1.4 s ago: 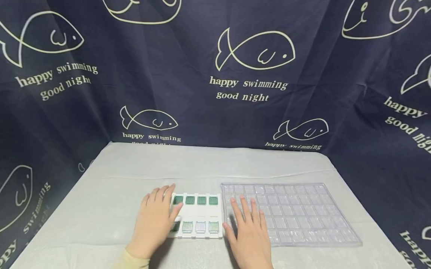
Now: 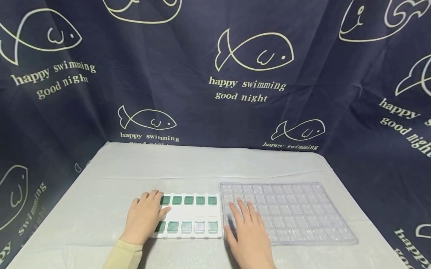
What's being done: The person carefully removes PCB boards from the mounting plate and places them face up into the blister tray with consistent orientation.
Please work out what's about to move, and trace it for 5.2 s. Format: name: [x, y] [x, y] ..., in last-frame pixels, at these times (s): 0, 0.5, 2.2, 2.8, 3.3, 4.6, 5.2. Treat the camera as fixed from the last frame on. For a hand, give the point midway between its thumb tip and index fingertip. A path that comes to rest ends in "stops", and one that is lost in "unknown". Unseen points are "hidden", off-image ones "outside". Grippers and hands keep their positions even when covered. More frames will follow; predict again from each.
small green square circuit board: [212, 200] [212, 200] [212, 200] [212, 200] [213, 200] [228, 189] [229, 189]
right hand: [233, 216] [238, 202] [216, 204] [216, 204] [216, 204] [230, 192] [231, 192]

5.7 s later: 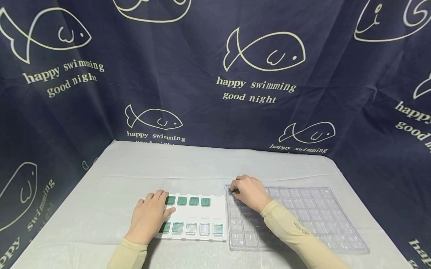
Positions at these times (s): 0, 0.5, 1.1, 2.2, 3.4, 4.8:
right hand: [237, 193] [236, 193] [237, 194] [238, 194] [219, 195] [209, 205]

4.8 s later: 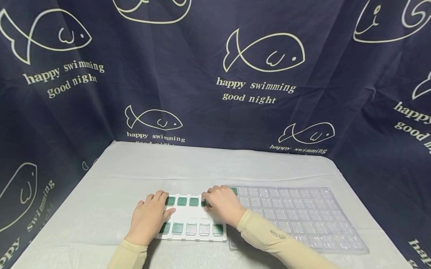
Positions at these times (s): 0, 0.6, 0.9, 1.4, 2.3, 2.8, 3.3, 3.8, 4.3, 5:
small green square circuit board: [205, 202] [206, 202] [207, 202] [211, 199] [225, 196] [234, 198] stops
right hand: [209, 206] [209, 205] [210, 205] [213, 203] [227, 199] [236, 202] stops

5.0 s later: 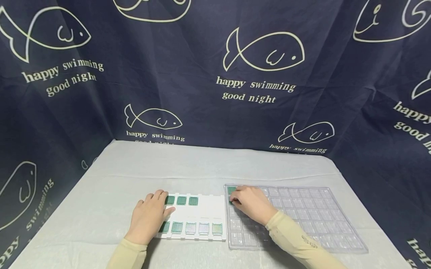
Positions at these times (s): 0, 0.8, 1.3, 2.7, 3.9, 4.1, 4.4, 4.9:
right hand: [236, 203] [227, 198] [207, 197] [196, 204] [196, 203] [196, 204] [197, 204] [200, 206]

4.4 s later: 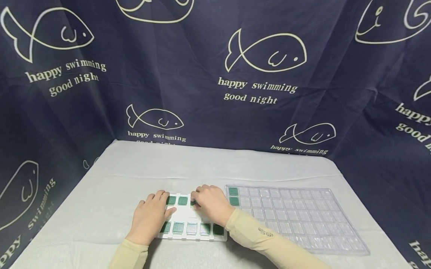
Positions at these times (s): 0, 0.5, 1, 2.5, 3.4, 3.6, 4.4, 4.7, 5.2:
small green square circuit board: [194, 201] [198, 203] [209, 203] [239, 215] [236, 212] stops
right hand: [198, 204] [201, 206] [211, 208] [240, 218] [239, 215] stops

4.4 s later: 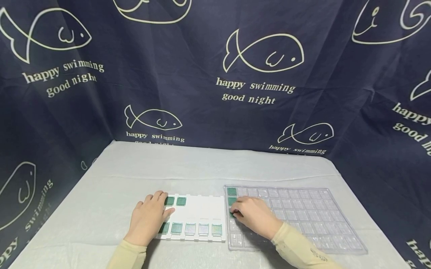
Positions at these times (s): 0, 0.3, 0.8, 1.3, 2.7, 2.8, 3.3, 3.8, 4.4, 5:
right hand: [237, 214] [237, 214] [234, 215] [223, 226] [219, 235] stops

